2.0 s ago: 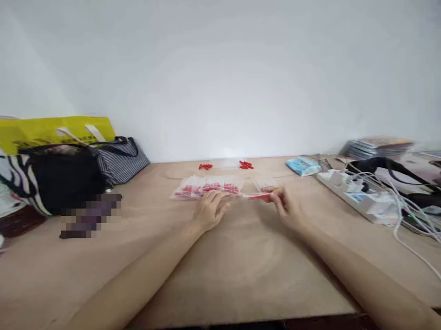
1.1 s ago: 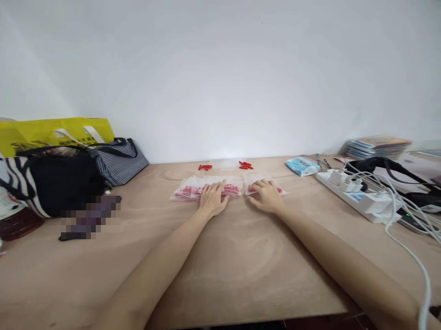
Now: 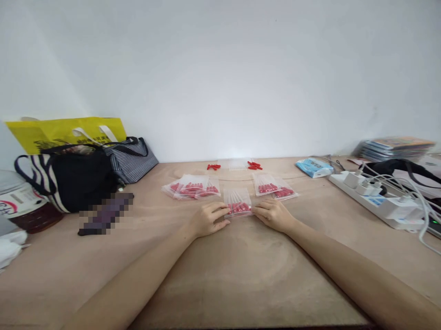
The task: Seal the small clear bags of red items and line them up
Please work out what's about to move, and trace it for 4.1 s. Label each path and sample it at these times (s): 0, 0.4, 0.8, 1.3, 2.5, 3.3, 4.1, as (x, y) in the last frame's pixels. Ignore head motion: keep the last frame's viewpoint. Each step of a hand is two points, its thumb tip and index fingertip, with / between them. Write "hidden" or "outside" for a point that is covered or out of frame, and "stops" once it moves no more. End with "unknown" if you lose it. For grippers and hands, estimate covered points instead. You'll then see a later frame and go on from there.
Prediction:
small clear bag of red items: (238, 202) (239, 199) (238, 201) (234, 201) (235, 202) (236, 199) (264, 186)
small clear bag of red items: (209, 186) (209, 186) (209, 186) (209, 186) (209, 186) (209, 186) (218, 192)
left hand: (228, 222)/(232, 215) (230, 213)/(233, 212) (228, 213)/(231, 214) (237, 214)/(240, 213) (236, 214)/(238, 214) (223, 208)/(224, 211) (215, 199)/(220, 199)
right hand: (255, 211)/(252, 214) (256, 206)/(257, 212) (253, 209)/(251, 212) (247, 211)/(246, 214) (242, 214)/(241, 215) (250, 208)/(249, 211) (277, 190)/(278, 187)

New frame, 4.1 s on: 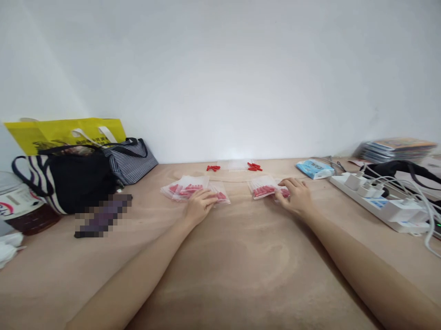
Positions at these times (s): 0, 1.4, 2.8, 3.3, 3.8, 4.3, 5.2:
small clear bag of red items: (217, 193) (230, 200) (229, 201) (232, 200) (232, 200) (235, 202) (260, 187)
left hand: (215, 201)/(219, 201) (234, 216)/(237, 215) (231, 213)/(232, 213) (225, 209)/(223, 211) (225, 211)/(223, 212) (231, 213)/(235, 214) (199, 195)/(198, 187)
right hand: (277, 192)/(278, 189) (243, 213)/(241, 214) (244, 210)/(243, 213) (248, 209)/(246, 212) (245, 209)/(246, 212) (238, 210)/(238, 213) (267, 188)/(264, 191)

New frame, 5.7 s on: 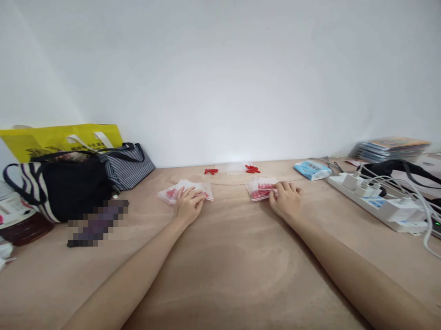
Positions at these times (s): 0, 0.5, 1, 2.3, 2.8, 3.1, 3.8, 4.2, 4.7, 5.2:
small clear bag of red items: (201, 192) (231, 204) stops
left hand: (203, 198)/(207, 198) (228, 219)/(232, 209) (223, 216)/(225, 216) (226, 217)/(229, 217) (235, 217)/(238, 217) (235, 219)/(236, 219) (233, 217)/(233, 216) (226, 214)/(228, 214) (229, 216)/(230, 216) (226, 215)/(232, 215)
right hand: (273, 191)/(273, 188) (246, 217)/(243, 213) (247, 210)/(249, 214) (249, 212)/(249, 215) (243, 214)/(245, 217) (242, 216)/(243, 218) (242, 214)/(242, 217) (243, 211)/(244, 214) (240, 212)/(241, 215) (239, 212)/(239, 216)

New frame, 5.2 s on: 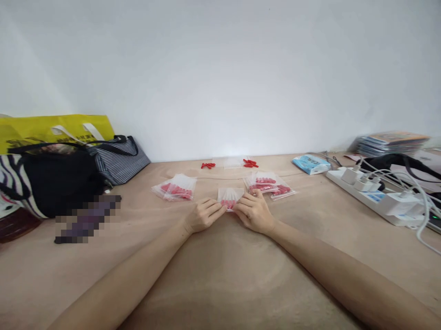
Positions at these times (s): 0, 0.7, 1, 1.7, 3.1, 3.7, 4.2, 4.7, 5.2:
small clear bag of red items: (230, 199) (225, 197) (231, 187) (232, 183) stops
small clear bag of red items: (181, 187) (181, 187) (181, 187) (182, 189) (225, 205) stops
left hand: (221, 211)/(228, 211) (217, 208)/(221, 209) (224, 197)/(228, 197) (186, 197)/(192, 197) (227, 217)/(233, 212) (226, 216)/(227, 209) (224, 221)/(229, 212) (224, 224)/(227, 211) (216, 225)/(218, 220)
right hand: (235, 208)/(235, 212) (242, 202)/(240, 206) (245, 202)/(242, 198) (246, 207)/(244, 210) (239, 219)/(235, 216) (238, 216)/(233, 221) (234, 221)/(232, 222) (238, 218)/(239, 222) (238, 215)/(240, 220)

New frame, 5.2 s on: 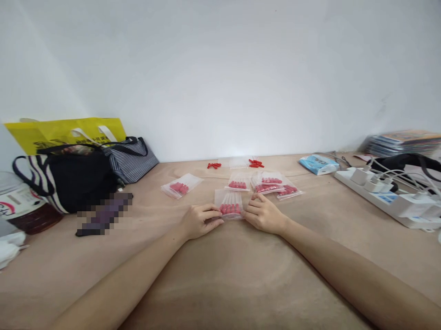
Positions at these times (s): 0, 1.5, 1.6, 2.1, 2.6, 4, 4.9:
small clear bag of red items: (229, 204) (228, 203) (227, 204) (225, 205) (199, 190) (219, 181) (219, 181)
small clear bag of red items: (181, 186) (181, 186) (181, 186) (181, 186) (181, 186) (223, 211) (236, 205)
left hand: (222, 222)/(224, 217) (227, 215)/(227, 216) (223, 216)/(224, 217) (211, 212)/(214, 214) (194, 198)/(194, 192) (218, 227)/(223, 215) (224, 219)/(227, 220)
right hand: (244, 213)/(246, 218) (241, 213)/(240, 218) (240, 213)/(241, 219) (238, 214)/(244, 219) (239, 221)/(233, 220) (243, 229)/(237, 221) (252, 213)/(252, 216)

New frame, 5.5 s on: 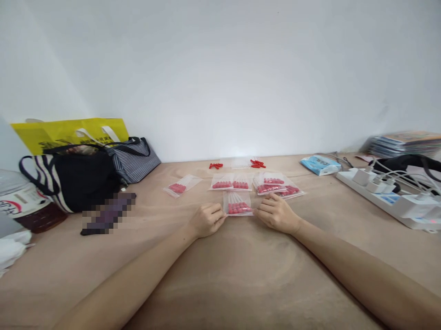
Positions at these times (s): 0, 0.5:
left hand: (226, 217)/(223, 223) (236, 216)/(239, 216)

